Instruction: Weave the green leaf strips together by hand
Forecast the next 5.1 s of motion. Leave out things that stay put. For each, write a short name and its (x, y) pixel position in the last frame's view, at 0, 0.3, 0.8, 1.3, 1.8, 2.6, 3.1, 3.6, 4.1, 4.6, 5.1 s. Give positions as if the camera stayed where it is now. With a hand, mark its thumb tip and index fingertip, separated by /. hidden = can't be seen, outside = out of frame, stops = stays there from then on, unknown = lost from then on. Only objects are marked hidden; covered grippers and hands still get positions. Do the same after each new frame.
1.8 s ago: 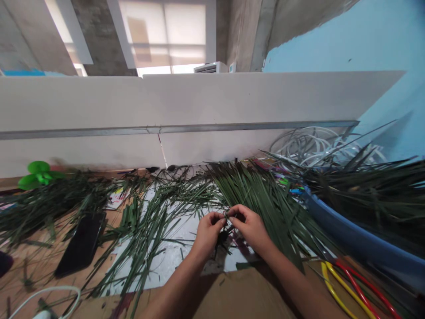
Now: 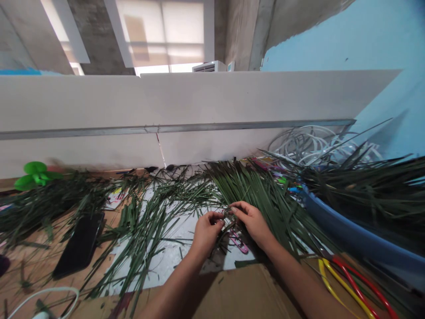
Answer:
woven green leaf piece: (226, 224) (225, 226) (215, 229) (212, 230) (215, 227) (215, 224) (214, 224) (219, 223) (217, 224) (207, 199) (209, 202)
left hand: (224, 223)/(225, 219) (225, 222)/(225, 223) (215, 215)/(213, 213) (207, 209)/(208, 211) (218, 234)/(214, 230) (211, 228)/(209, 227) (211, 228)/(209, 227) (211, 223)/(210, 223) (212, 221)/(214, 224) (200, 201)/(197, 193) (218, 205)/(213, 196)
right hand: (232, 209)/(229, 209) (230, 212)/(229, 215) (232, 210)/(231, 211) (227, 222)/(225, 223) (228, 222)/(227, 227) (231, 223)/(231, 229) (229, 222)/(229, 228) (235, 208)/(232, 211) (226, 217)/(220, 217) (237, 202)/(233, 192) (234, 209)/(226, 202)

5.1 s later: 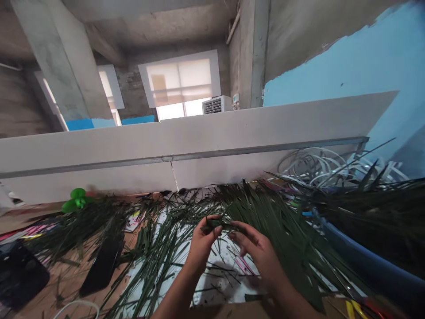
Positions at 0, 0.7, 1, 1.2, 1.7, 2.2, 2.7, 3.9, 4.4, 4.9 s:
woven green leaf piece: (215, 224) (224, 230) (224, 230) (223, 231) (220, 230) (223, 231) (226, 235) (224, 232) (222, 230) (220, 228)
left hand: (223, 227)/(219, 218) (229, 234)/(227, 228) (229, 234)/(226, 228) (229, 233)/(226, 227) (227, 231)/(223, 225) (227, 233)/(225, 228) (234, 241)/(231, 235) (225, 233)/(224, 230) (224, 232)/(223, 228) (222, 228)/(220, 225)
right hand: (237, 231)/(231, 225) (238, 237)/(237, 241) (240, 237)/(238, 241) (239, 237)/(238, 242) (255, 217)/(250, 221) (238, 236)/(237, 239) (240, 235)/(236, 236) (240, 229)/(237, 231) (246, 223)/(241, 224) (239, 234)/(239, 232)

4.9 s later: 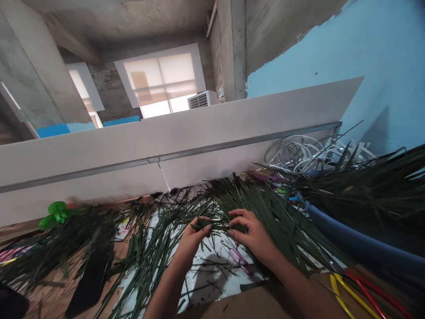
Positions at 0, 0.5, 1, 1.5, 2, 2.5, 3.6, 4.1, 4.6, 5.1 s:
woven green leaf piece: (211, 225) (211, 227) (207, 228) (205, 247) (204, 248) (206, 245) (209, 250) (213, 253) (211, 255) (209, 252)
left hand: (213, 226)/(211, 223) (214, 231)/(212, 225) (208, 231)/(208, 221) (205, 244)/(206, 242) (204, 245)/(204, 250) (210, 250)/(209, 252) (212, 257)/(212, 257) (212, 256)/(210, 256) (214, 257)/(214, 255) (218, 258)/(215, 251)
right hand: (230, 229)/(230, 227) (232, 224)/(229, 220) (225, 234)/(219, 237) (216, 249)/(214, 246) (214, 253)/(214, 246) (219, 243)/(219, 233) (218, 248)/(216, 239) (218, 252)/(216, 249) (214, 255)/(213, 253) (219, 254)/(218, 252)

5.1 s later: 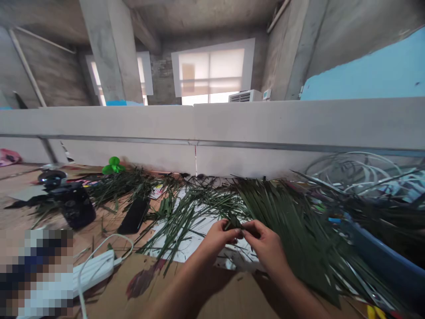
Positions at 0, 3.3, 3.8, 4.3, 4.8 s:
woven green leaf piece: (234, 226) (215, 232) (213, 220) (217, 219) (219, 220)
short green leaf strip: hidden (175, 190) (237, 202) (225, 216) (224, 219)
left hand: (245, 231)/(240, 227) (232, 232)/(228, 233) (217, 220)/(218, 225) (219, 223)/(223, 220) (220, 223)/(226, 221)
right hand: (243, 230)/(242, 230) (179, 182)/(180, 185) (242, 195)/(242, 197) (229, 211)/(225, 211) (224, 221)/(223, 220)

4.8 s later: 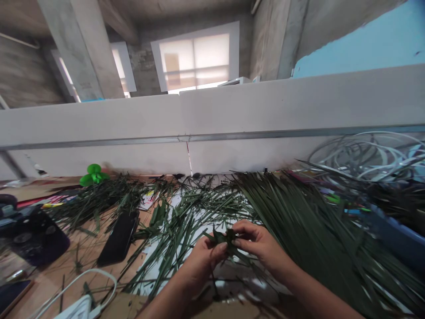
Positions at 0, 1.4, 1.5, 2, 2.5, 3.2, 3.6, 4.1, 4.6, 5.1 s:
left hand: (228, 246)/(234, 238) (225, 240)/(227, 230) (225, 240)/(227, 230) (225, 239)/(228, 235) (226, 240)/(228, 234) (227, 240)/(230, 234) (226, 239)/(230, 229) (226, 240)/(231, 230) (227, 238)/(232, 227) (222, 232)/(217, 235)
right hand: (232, 241)/(230, 237) (240, 233)/(235, 233) (238, 236)/(233, 235) (237, 238)/(230, 237) (238, 237)/(230, 236) (240, 239)/(229, 235) stops

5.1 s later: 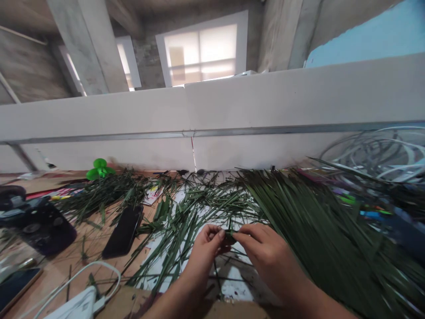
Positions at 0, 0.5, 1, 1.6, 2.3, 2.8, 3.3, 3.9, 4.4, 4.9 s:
left hand: (227, 230)/(222, 233) (228, 234)/(224, 234) (231, 235)/(226, 234) (232, 235)/(227, 233) (234, 239)/(226, 232) (234, 237)/(226, 233) (234, 237)/(228, 233) (231, 235)/(223, 232) stops
right hand: (246, 241)/(233, 238) (245, 241)/(232, 239) (246, 239)/(235, 239) (244, 240)/(234, 236) (242, 240)/(233, 239) (242, 239)/(237, 236) (242, 237)/(235, 237) (244, 235)/(237, 231) (243, 238)/(238, 241) (248, 227)/(242, 229)

